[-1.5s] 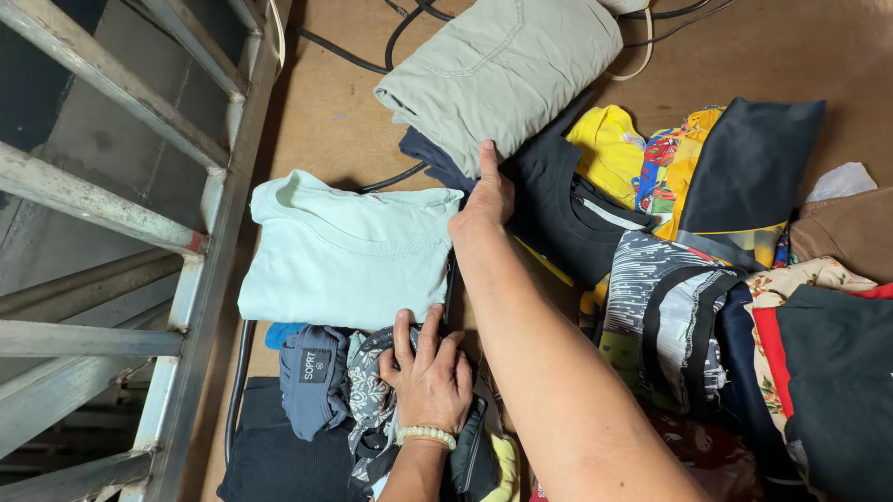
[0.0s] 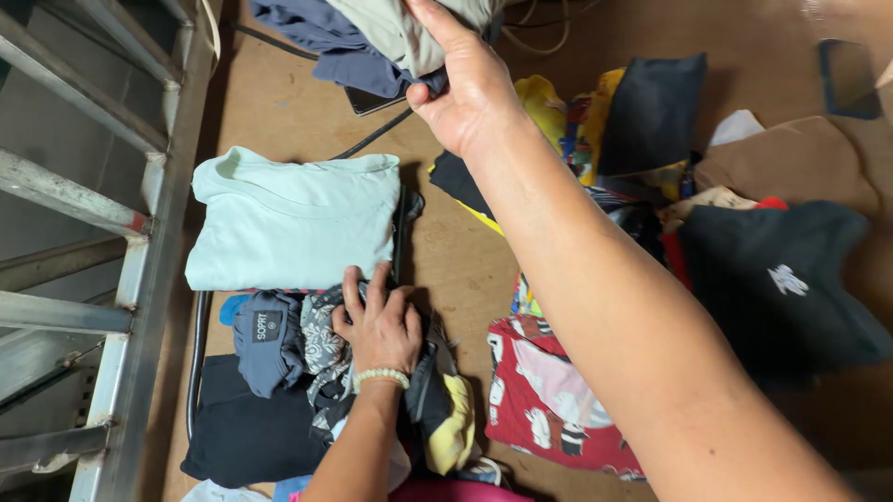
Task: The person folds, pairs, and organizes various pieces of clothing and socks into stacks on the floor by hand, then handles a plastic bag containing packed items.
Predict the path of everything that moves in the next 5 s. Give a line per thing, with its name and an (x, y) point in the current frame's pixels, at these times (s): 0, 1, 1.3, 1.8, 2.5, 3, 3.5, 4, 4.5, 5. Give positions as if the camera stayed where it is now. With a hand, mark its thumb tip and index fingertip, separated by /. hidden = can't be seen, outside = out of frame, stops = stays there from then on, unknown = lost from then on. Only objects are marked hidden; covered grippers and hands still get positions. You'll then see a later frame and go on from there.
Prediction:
stack of folded khaki and navy shorts: (391, 31) outside outside outside outside stops
clothes stack topped by mint shirt: (296, 220) (296, 220) (296, 220) (296, 220) (296, 220) (296, 220) (301, 227) (282, 211) (543, 390) outside
left hand: (412, 311)/(409, 295) outside outside outside (626, 463)/(591, 415) (422, 340)/(393, 306) (414, 338)/(392, 304) (409, 335)/(391, 302) (416, 348)/(397, 322) outside
right hand: (419, 0)/(422, 9) outside outside outside outside (422, 312)/(441, 277) (358, 237)/(366, 249) (326, 213)/(335, 214) (715, 381)/(648, 321) outside

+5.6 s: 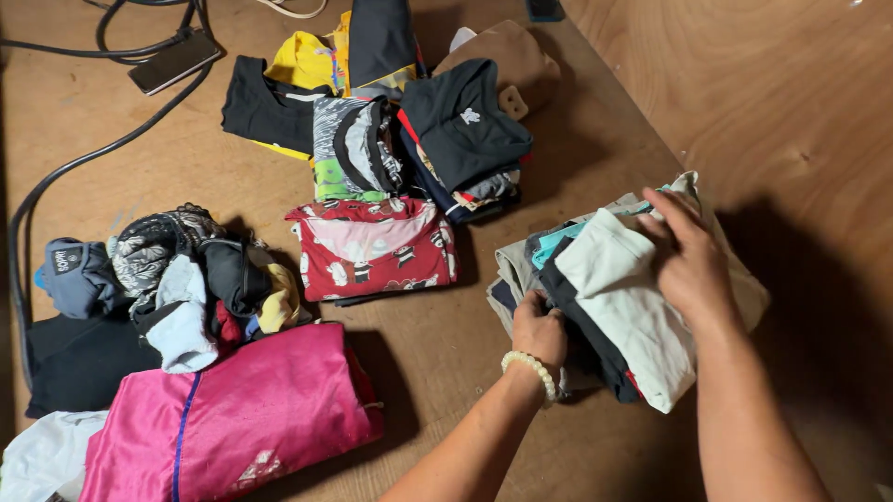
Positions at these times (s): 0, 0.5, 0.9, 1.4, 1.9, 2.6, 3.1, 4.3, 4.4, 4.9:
clothes stack topped by mint shirt: (642, 300) (637, 273) stops
rolled black underwear: (234, 275) (234, 275) (234, 275) (233, 283) (324, 339) (445, 263) (670, 252) hidden hidden (656, 251)
rolled gray-blue labeled underwear: (80, 276) (80, 276) (80, 276) (80, 276) (76, 285) (339, 294) (620, 269) (608, 277) stops
black-and-white patterned underwear: (156, 245) (156, 245) (156, 245) (156, 245) (156, 245) (156, 245) (156, 245) (173, 241) (176, 246) (193, 227)
left hand: (557, 309)/(558, 294) (541, 317)/(538, 301) (371, 327)/(365, 310) (263, 319)/(244, 297) (117, 307)/(35, 268) (344, 343)/(302, 291) (629, 337)/(622, 273) (163, 261)/(116, 261) (152, 264)/(130, 258) (168, 261)/(123, 240)
right hand: (643, 220)/(650, 192) (564, 223)/(572, 221) (492, 255)/(516, 216) (330, 340)/(328, 316) (308, 349)/(308, 331) (435, 275)/(453, 240) (669, 265)/(693, 218) (284, 355)/(294, 283) (291, 350)/(303, 280) (325, 320)/(359, 232)

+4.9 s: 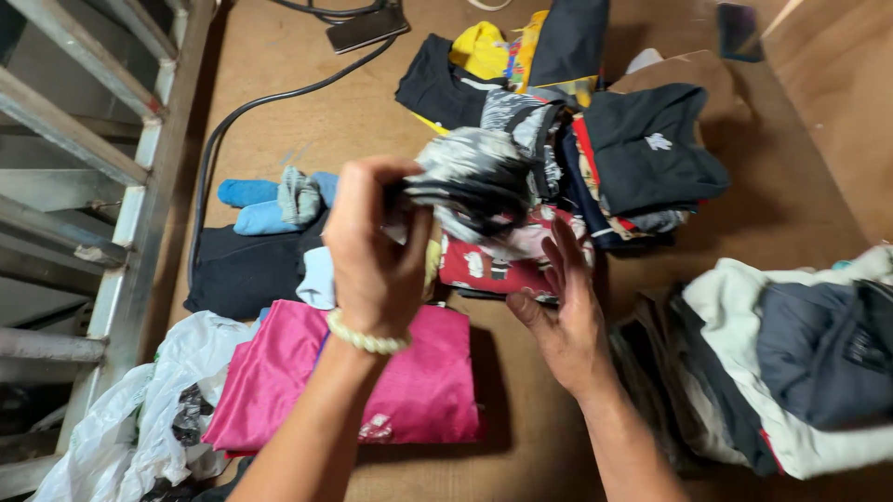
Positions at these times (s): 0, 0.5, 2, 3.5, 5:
black-and-white patterned underwear: (472, 181) outside outside hidden hidden
white and gray sock with black toe: (318, 275) (318, 275) (318, 275) (354, 232) (317, 257)
left hand: (421, 205)/(409, 177) outside outside (337, 247)/(328, 226) (297, 279)/(295, 267)
right hand: (513, 300)/(555, 227) outside outside (423, 332)/(418, 286) (386, 284)/(386, 278)

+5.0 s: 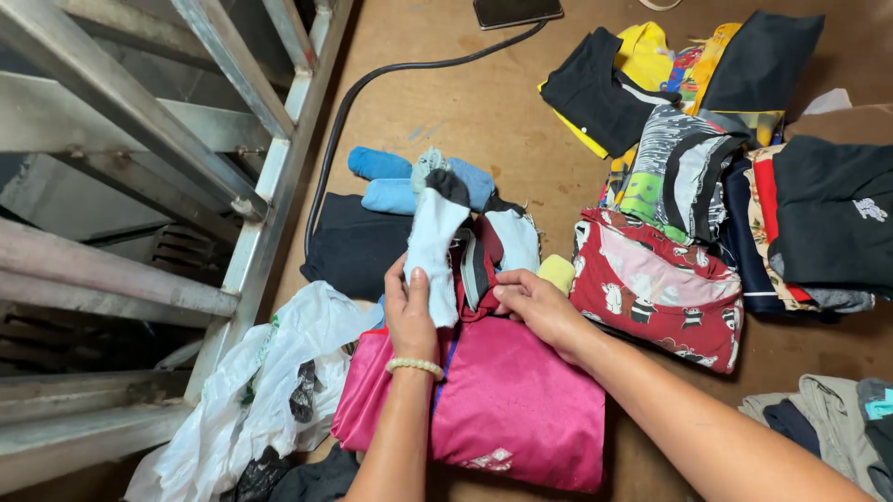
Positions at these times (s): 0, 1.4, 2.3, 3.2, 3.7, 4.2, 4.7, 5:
white and gray sock with black toe: (435, 248) (430, 261) (413, 248) stops
rolled yellow socks: (555, 275) (563, 295) (681, 385) stops
clothes stack topped by red panda-print garment: (659, 289) (659, 289) (659, 289) (690, 225) (702, 229) (703, 289) (674, 280) (490, 430)
left hand: (418, 269)/(414, 254) (431, 272)/(419, 251) (465, 293)/(429, 257) (628, 342)/(596, 292) (690, 210)/(695, 155) (687, 302)/(701, 257) (650, 387)/(746, 287) (457, 490)/(508, 447)
right hand: (500, 292)/(496, 284) (553, 299)/(559, 262) (727, 324)/(680, 332) (789, 280)/(723, 298) (810, 285)/(703, 274) (814, 311)/(713, 275) (840, 325)/(711, 273) (625, 378)/(532, 387)

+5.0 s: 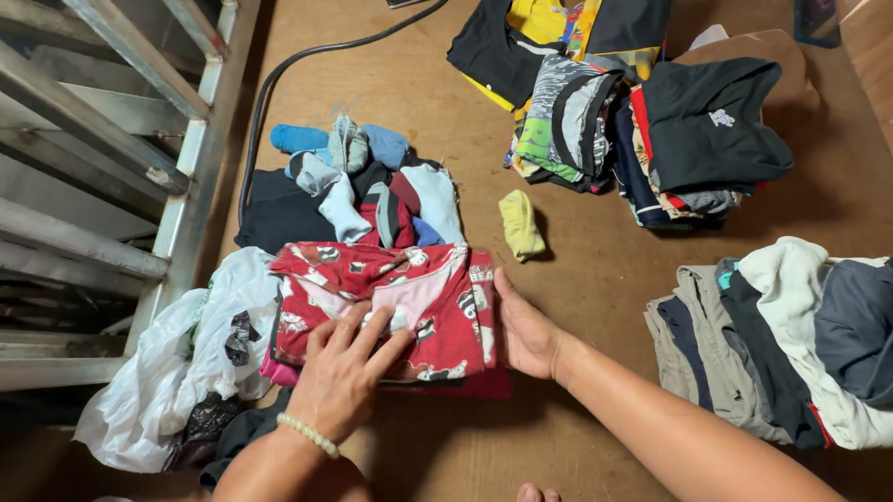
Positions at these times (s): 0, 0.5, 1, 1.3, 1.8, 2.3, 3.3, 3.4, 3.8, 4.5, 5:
red underwear with gray waistband: (388, 216) (388, 216) (388, 216) (388, 216) (388, 216) (388, 216) (388, 216) (388, 216) (475, 210) outside outside
clothes stack topped by red panda-print garment: (386, 310) (379, 294) (296, 118) (384, 310) (378, 306) (442, 374) (545, 351) (547, 334) (542, 334) (552, 306) (552, 306)
folded pink satin garment: (453, 386) (453, 386) (453, 386) (453, 386) (469, 374) (341, 312) (446, 432) (451, 420) (461, 281) stops
left hand: (374, 373)/(412, 330) (376, 354)/(390, 295) (293, 208)/(246, 137) (380, 366)/(402, 324) (344, 344)/(291, 374) (373, 371)/(351, 355) (512, 300)/(476, 269) (522, 277)/(488, 253) (464, 234)/(437, 199) outside outside
right hand: (504, 262)/(440, 291) (477, 258)/(430, 272) (518, 224)/(475, 246) (478, 243)/(464, 245) (433, 272)/(434, 260) (490, 364)/(507, 390) (587, 342)/(570, 341) (588, 338)/(575, 329) (611, 362)/(615, 361) outside outside

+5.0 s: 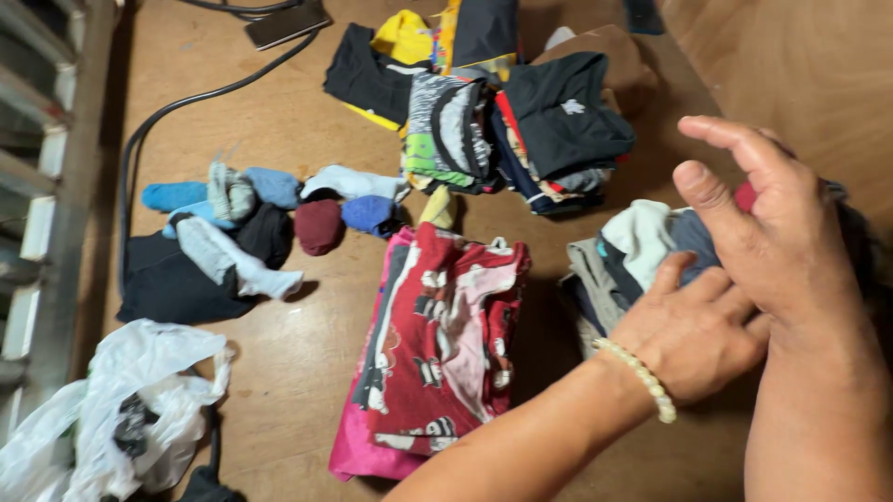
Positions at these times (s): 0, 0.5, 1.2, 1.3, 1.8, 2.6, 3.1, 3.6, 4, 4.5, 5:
white and gray sock with black toe: (230, 261) (230, 261) (230, 261) (230, 261) (230, 261) (230, 265) (220, 265) (323, 348) (319, 354) stops
white and gray sock with black toe: (354, 183) (354, 183) (354, 183) (354, 183) (350, 188) (356, 169) (327, 207) (333, 304) (337, 312) stops
rolled yellow socks: (438, 209) (438, 209) (438, 209) (433, 222) (406, 220) stops
rolled black socks: (266, 234) (266, 234) (266, 234) (266, 234) (266, 234) (266, 234) (266, 234) (266, 234) (266, 234) (262, 251) (256, 254)
left hand: (749, 347)/(761, 327) (347, 301)/(332, 266) (308, 295)/(293, 274) (307, 293)/(295, 275) (299, 291)/(290, 276) (280, 299)/(257, 280) (261, 288)/(241, 281) (332, 336)/(318, 316) (306, 309)/(299, 303) (298, 307)/(293, 302) (291, 305)/(289, 300)
right hand: (685, 171)/(695, 127) (404, 237)/(399, 200) (446, 209)/(453, 188) (435, 232)/(440, 202) (397, 226)/(397, 207) (359, 198)/(360, 185) (319, 203)/(309, 199) (306, 311)/(314, 286) (293, 241)/(275, 221) (296, 260)/(259, 228) (261, 244)/(242, 208)

